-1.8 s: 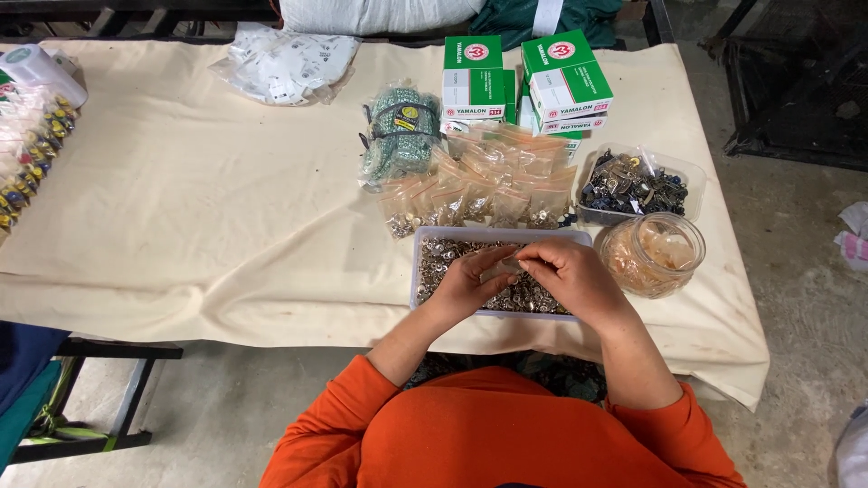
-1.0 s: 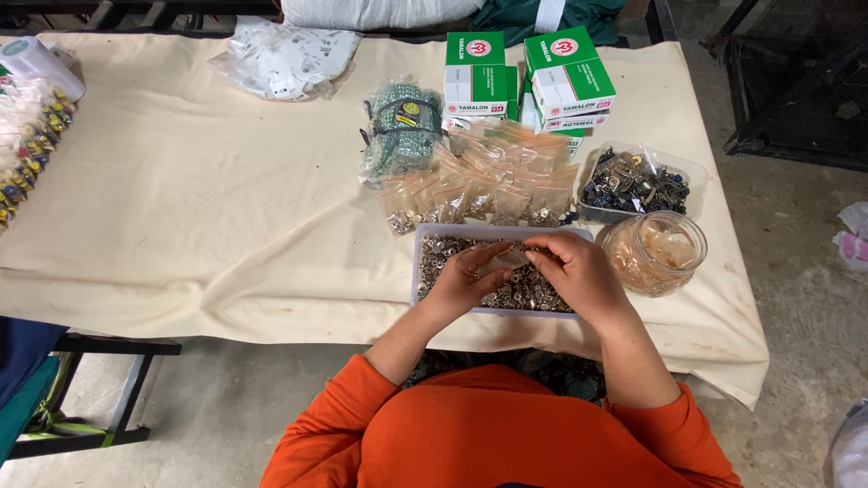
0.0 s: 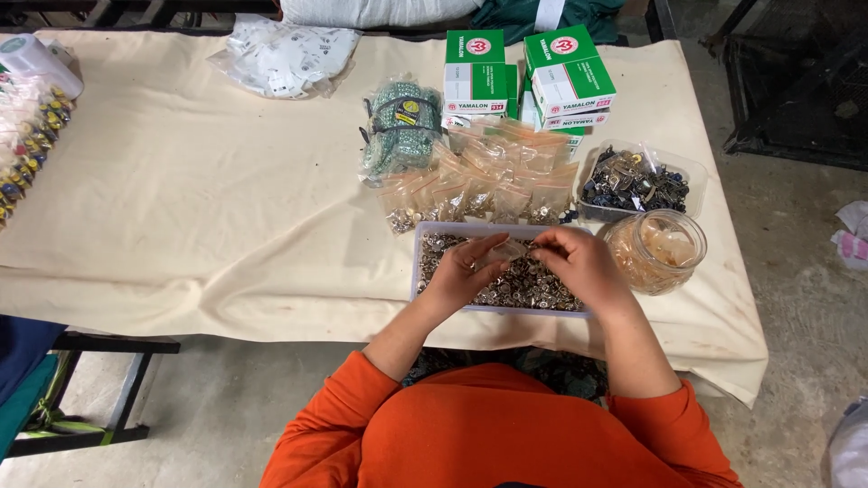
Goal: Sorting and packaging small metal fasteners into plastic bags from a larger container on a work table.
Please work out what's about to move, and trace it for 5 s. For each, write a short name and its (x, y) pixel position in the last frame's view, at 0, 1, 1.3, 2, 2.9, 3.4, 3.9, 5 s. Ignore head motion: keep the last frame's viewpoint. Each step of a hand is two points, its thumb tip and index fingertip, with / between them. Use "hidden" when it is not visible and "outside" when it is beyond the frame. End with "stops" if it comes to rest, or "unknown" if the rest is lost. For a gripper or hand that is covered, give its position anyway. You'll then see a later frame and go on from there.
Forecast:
right hand: (540, 255)/(535, 248) (523, 249)/(518, 239) (531, 249)/(526, 242) (533, 266)/(530, 259) (518, 249)/(517, 239) (523, 291)/(524, 267) (542, 260)/(536, 252) (529, 257)/(527, 252)

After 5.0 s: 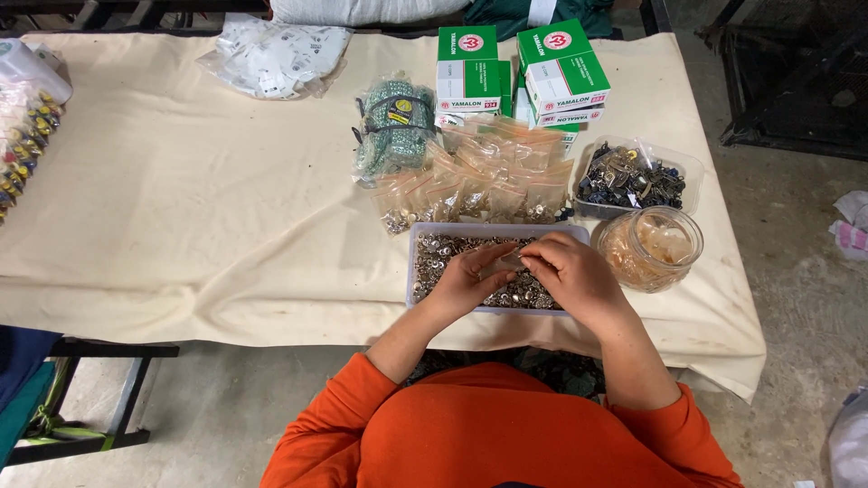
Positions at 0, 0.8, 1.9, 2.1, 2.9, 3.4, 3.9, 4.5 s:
right hand: (524, 258)/(522, 253) (529, 283)/(525, 282) (522, 255)/(518, 249) (517, 260)/(514, 253) (529, 275)/(523, 270) (526, 263)/(521, 262) (539, 261)/(533, 252) (532, 273)/(523, 267)

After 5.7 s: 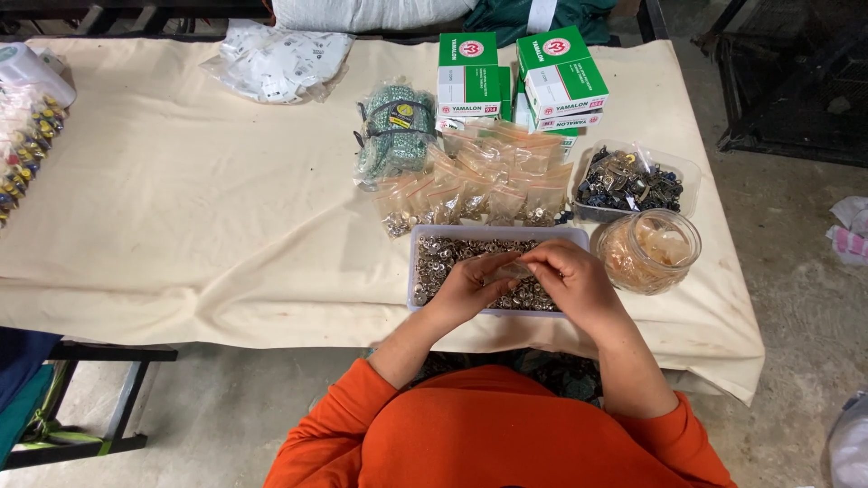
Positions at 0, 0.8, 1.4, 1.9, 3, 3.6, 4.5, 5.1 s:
small clear zip bag: (510, 271) (510, 266) (510, 273) (515, 276) (371, 188) (369, 195) stops
small clear zip bag: hidden hidden hidden hidden hidden hidden (639, 233) (525, 245)
left hand: (517, 283)/(519, 254) (511, 280)/(513, 251) (516, 284)/(519, 255) (521, 296)/(527, 263) (368, 198)/(370, 188) (352, 201)/(324, 176) (517, 273)/(521, 232) (524, 221)/(518, 270)
right hand: (532, 263)/(525, 260) (539, 268)/(535, 257) (530, 272)/(522, 262) (528, 273)/(528, 267) (586, 312)/(576, 306) (653, 247)/(648, 223) (667, 243)/(684, 235) (530, 300)/(536, 291)

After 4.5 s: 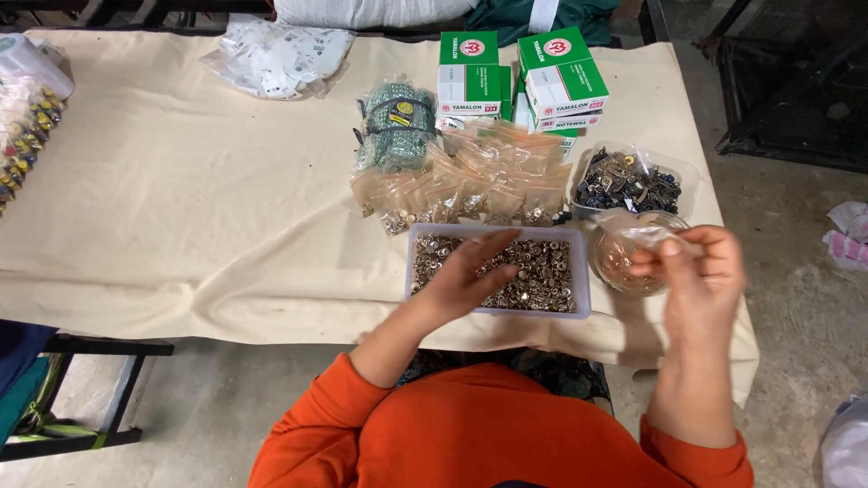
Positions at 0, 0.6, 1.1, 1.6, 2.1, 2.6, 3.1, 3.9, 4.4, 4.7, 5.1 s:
small clear zip bag: (637, 233) (524, 243) (537, 264) (527, 280) (515, 283) (514, 295) (510, 320) (471, 279) (460, 251) (471, 238) (477, 249)
left hand: (515, 270)/(519, 230) (522, 219)/(516, 267) (523, 268)/(525, 236) (530, 284)/(543, 258) (511, 282)/(521, 273) (511, 290)/(529, 284) (512, 338)/(528, 311) (472, 292)/(486, 257) (478, 276)/(471, 224) (493, 266)/(483, 211) (502, 270)/(497, 223)
right hand: (665, 243)/(682, 236) (528, 298)/(534, 289) (558, 274)/(566, 267) (536, 281)/(532, 271) (529, 287)/(526, 279) (522, 304)/(516, 295) (513, 319)/(523, 341) (506, 272)/(493, 262) (511, 290)/(503, 276) (516, 275)/(515, 274) (506, 271)/(490, 244)

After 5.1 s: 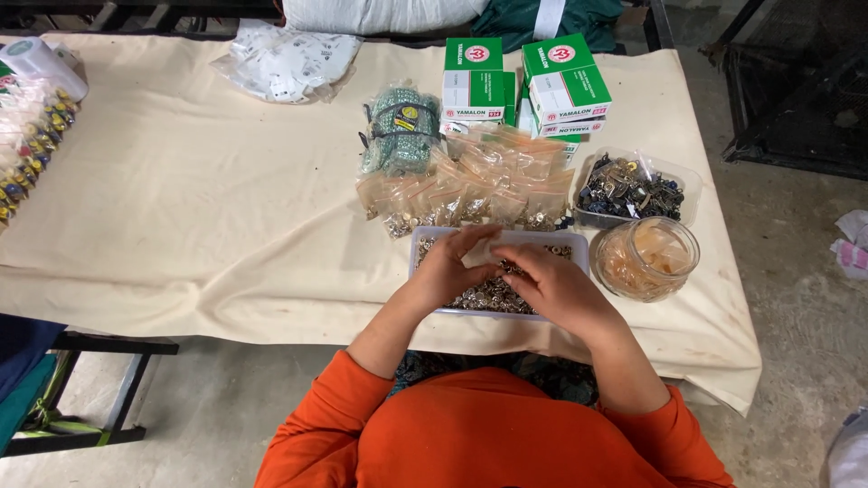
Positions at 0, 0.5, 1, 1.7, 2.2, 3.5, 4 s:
small clear zip bag: (479, 252) (474, 244) (474, 238) (493, 249) (498, 251) (488, 247) (497, 252)
left hand: (504, 273)/(499, 227) (490, 266)/(483, 216) (493, 258)/(482, 211) (511, 264)/(505, 221) (517, 268)/(511, 228) (504, 265)/(498, 225) (514, 269)/(509, 229)
right hand: (508, 274)/(492, 248) (502, 305)/(497, 274) (509, 274)/(509, 262) (513, 253)/(514, 237) (518, 248)/(513, 237) (535, 256)/(533, 248) (535, 240)/(537, 235)

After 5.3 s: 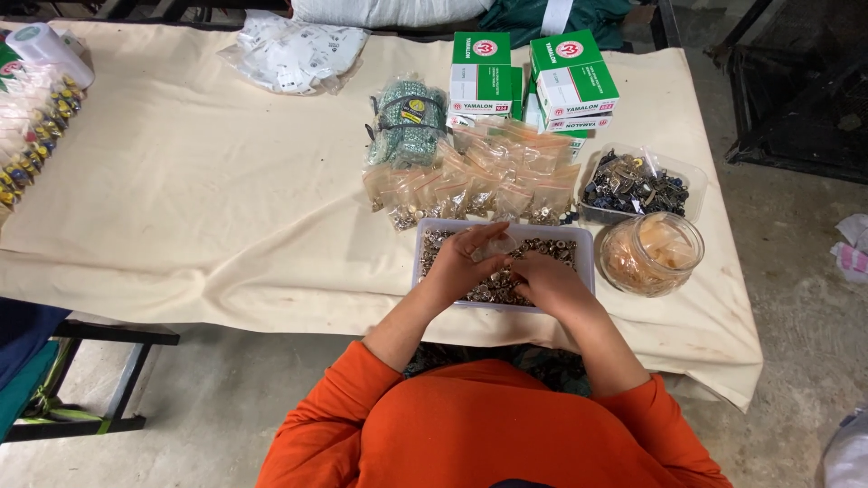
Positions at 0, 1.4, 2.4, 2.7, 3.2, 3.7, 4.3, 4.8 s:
right hand: (516, 288)/(510, 271) (529, 297)/(531, 268) (526, 247)/(515, 232) (524, 245)/(512, 231) (530, 260)/(520, 242) (513, 274)/(509, 269) (519, 249)/(514, 240) (515, 251)/(508, 239)

